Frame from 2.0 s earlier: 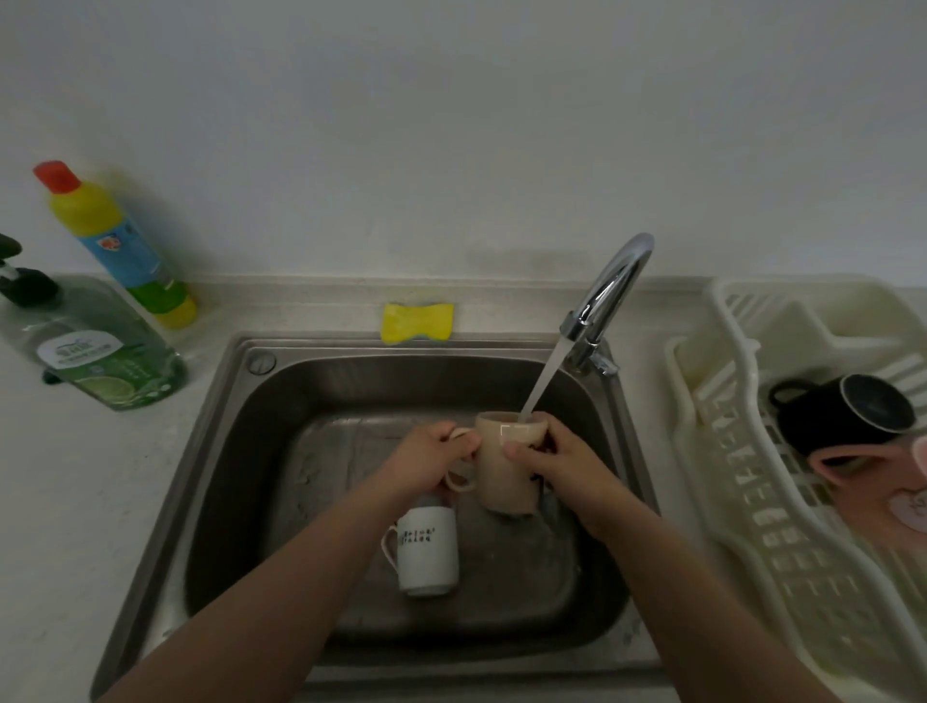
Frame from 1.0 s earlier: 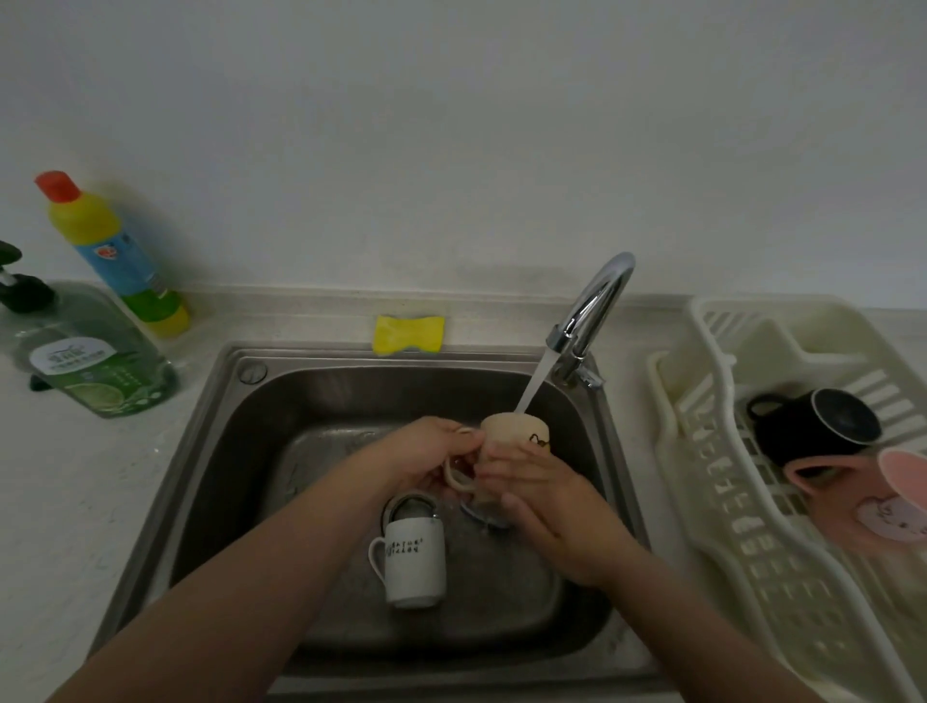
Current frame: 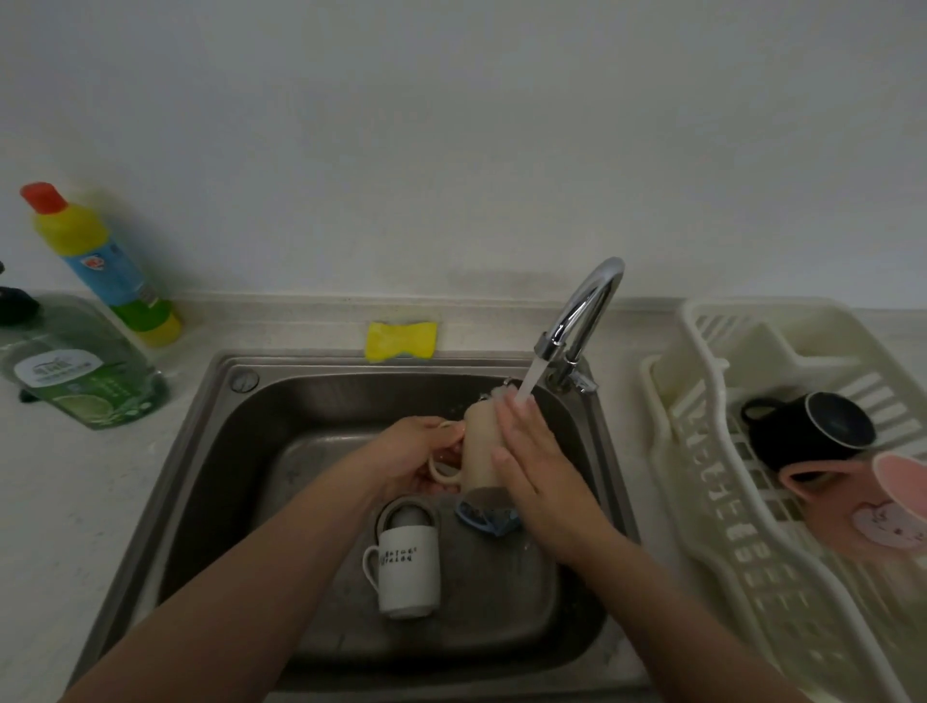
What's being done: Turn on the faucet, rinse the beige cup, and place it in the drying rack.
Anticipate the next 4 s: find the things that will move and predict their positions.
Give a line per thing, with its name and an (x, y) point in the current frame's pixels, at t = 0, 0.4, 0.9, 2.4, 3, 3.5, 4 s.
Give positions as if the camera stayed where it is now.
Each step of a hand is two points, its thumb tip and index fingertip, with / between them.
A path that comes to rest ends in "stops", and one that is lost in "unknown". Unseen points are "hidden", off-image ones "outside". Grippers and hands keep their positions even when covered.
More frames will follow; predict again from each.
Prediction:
beige mug with cartoon print: (488, 451) (501, 440) (483, 437) (473, 439) (510, 437) (484, 432) (494, 441)
left hand: (466, 425)/(474, 441) (473, 420)/(475, 438) (452, 419)/(461, 433) (443, 418)/(451, 432) (482, 418)/(488, 435) (457, 411)/(464, 429) (463, 417)/(473, 431)
right hand: (491, 449)/(496, 394) (492, 497)/(467, 453) (499, 478)/(511, 420) (492, 467)/(508, 412) (492, 483)/(480, 430) (492, 482)/(488, 420) (509, 424)/(531, 383)

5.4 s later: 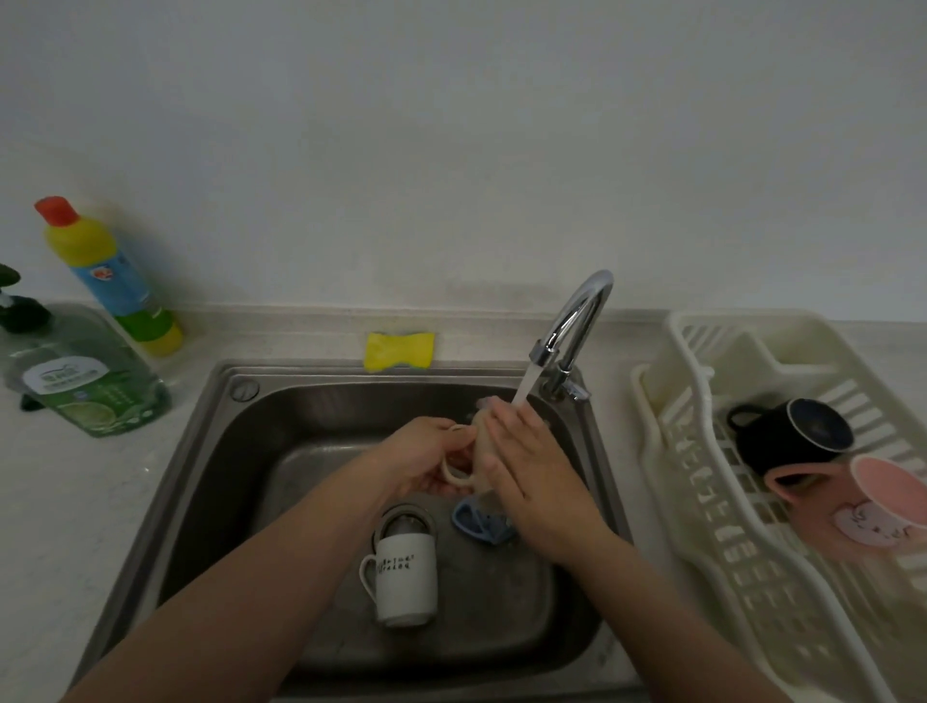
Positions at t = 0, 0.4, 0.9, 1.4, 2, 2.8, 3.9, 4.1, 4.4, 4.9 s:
beige mug with cartoon print: (488, 448) (492, 440) (483, 445) (502, 447) (468, 445) (503, 442) (498, 452) (502, 458) (517, 483) (551, 495)
left hand: (476, 427)/(480, 445) (467, 424)/(471, 442) (456, 418)/(459, 435) (486, 422)/(491, 438) (436, 424)/(443, 438) (475, 464)/(460, 463) (462, 427)/(454, 446) (467, 430)/(459, 447) (480, 443)/(474, 461) (512, 446)/(504, 462)
right hand: (483, 455)/(486, 403) (482, 494)/(466, 447) (494, 445)/(513, 399) (506, 459)/(507, 408) (481, 437)/(502, 393) (490, 408)/(499, 417) (592, 384)/(591, 408) (544, 402)/(538, 412) (521, 454)/(525, 448) (558, 480)/(561, 467)

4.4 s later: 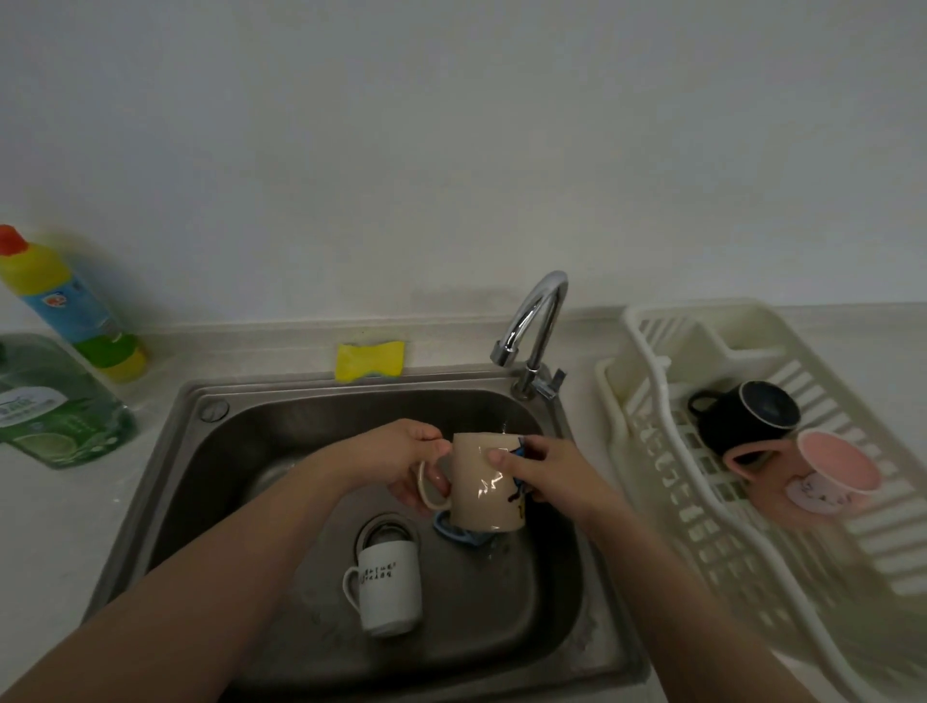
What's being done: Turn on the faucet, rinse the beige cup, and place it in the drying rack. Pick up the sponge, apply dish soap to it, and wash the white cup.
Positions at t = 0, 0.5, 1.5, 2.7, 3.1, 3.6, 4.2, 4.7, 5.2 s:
beige mug with cartoon print: (487, 481) (518, 491) (889, 555) hidden hidden hidden hidden hidden hidden
yellow and blue-green sponge: (369, 361) (369, 361) (369, 361) (369, 361) (378, 359) (290, 388) (79, 340) (186, 383) (427, 535)
left hand: (450, 446)/(445, 464) (479, 445)/(472, 461) (822, 519)/(827, 530) (376, 432)/(374, 433) (325, 433)/(322, 429) (195, 405)/(200, 390) outside outside (345, 573)/(348, 564)
right hand: (488, 452)/(493, 447) (523, 474)/(526, 462) (892, 589)/(908, 551) (413, 438)/(413, 409) (362, 397)/(363, 357) (277, 370)/(283, 376) (47, 327)/(38, 313) (162, 372)/(143, 364) (427, 521)/(413, 516)

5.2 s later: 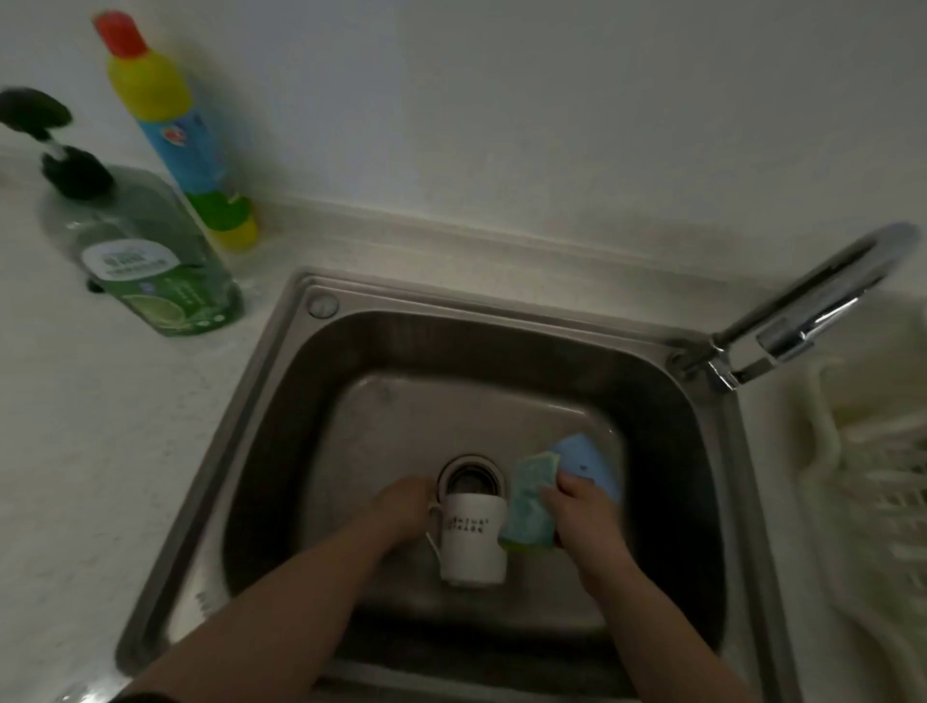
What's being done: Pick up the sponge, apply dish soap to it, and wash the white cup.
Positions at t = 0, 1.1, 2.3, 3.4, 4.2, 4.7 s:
white mug with black lettering: (472, 538) (528, 450) (512, 485) (547, 575) (542, 575) (496, 584)
yellow and blue-green sponge: (530, 502) (493, 427) (507, 480) (514, 547) (513, 527) (481, 549)
left hand: (431, 512)/(433, 500) (470, 430)/(449, 455) (478, 473)/(488, 452) (492, 536)/(493, 540) (488, 542)/(509, 496) (456, 542)/(469, 518)
right hand: (542, 493)/(529, 484) (508, 488)/(487, 437) (470, 500)/(462, 449) (514, 574)/(503, 552) (504, 561)/(494, 512) (480, 576)/(463, 555)

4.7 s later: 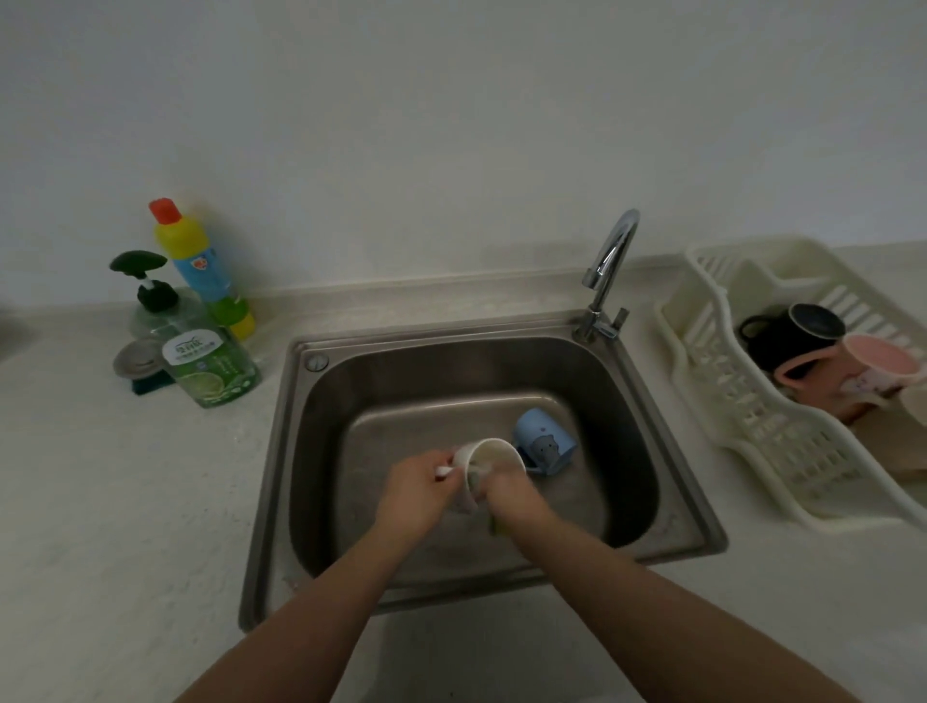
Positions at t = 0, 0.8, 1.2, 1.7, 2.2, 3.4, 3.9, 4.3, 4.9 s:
white mug with black lettering: (488, 471) (483, 434) (485, 451) (486, 468) (484, 460) (495, 447) (496, 462) (488, 462) (484, 457)
yellow and blue-green sponge: (479, 483) (482, 444) (491, 458) (494, 469) (481, 474) (486, 460) (483, 470) (505, 456) (499, 449)
left hand: (458, 467)/(463, 454) (460, 449)/(465, 432) (455, 451)/(458, 440) (458, 464)/(466, 438) (453, 455)/(466, 435) (464, 455)/(467, 455) (466, 460)/(473, 452) (459, 467)/(470, 446) (453, 463)/(448, 468)
right hand: (480, 480)/(466, 478) (471, 445)/(463, 430) (499, 493)/(479, 468) (519, 495)/(491, 472) (495, 513)/(465, 486) (484, 473)/(464, 445) (482, 473)/(469, 460) (524, 479)/(504, 453) (525, 467)/(497, 442)

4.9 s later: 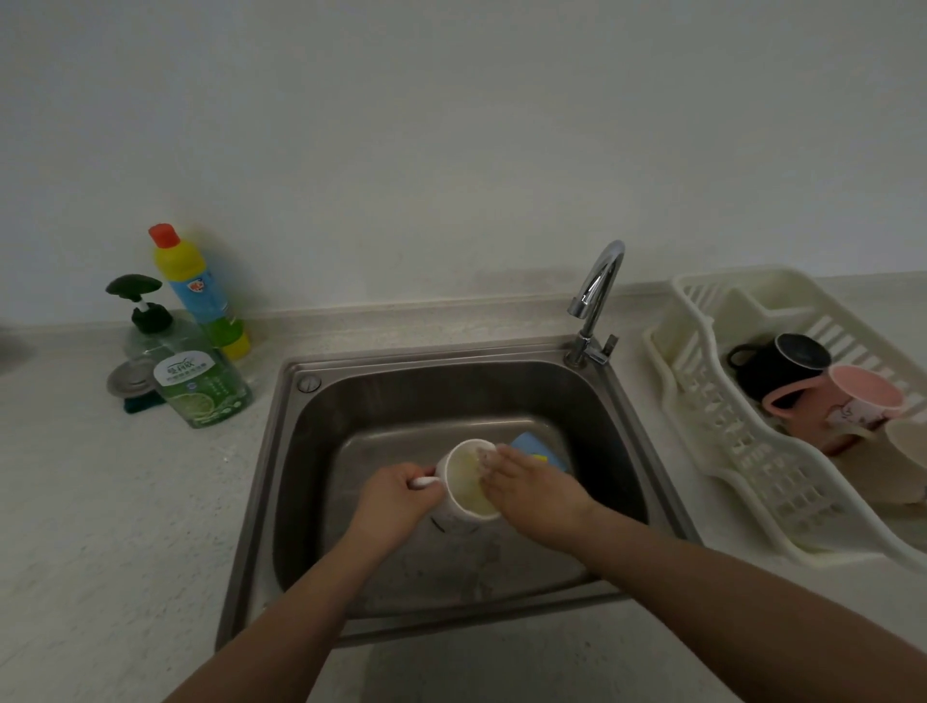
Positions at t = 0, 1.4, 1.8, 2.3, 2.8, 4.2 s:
yellow and blue-green sponge: (485, 475) (471, 494) (489, 477) (463, 491) (477, 486) (480, 489)
left hand: (438, 488)/(434, 494) (443, 487)/(449, 479) (441, 482)/(444, 476) (440, 482)/(450, 478) (451, 491)/(452, 489) (445, 479)/(447, 468)
right hand: (510, 494)/(483, 468) (462, 498)/(445, 475) (513, 504)/(487, 470) (456, 511)/(436, 483) (472, 488)/(463, 469) (500, 522)/(478, 506)

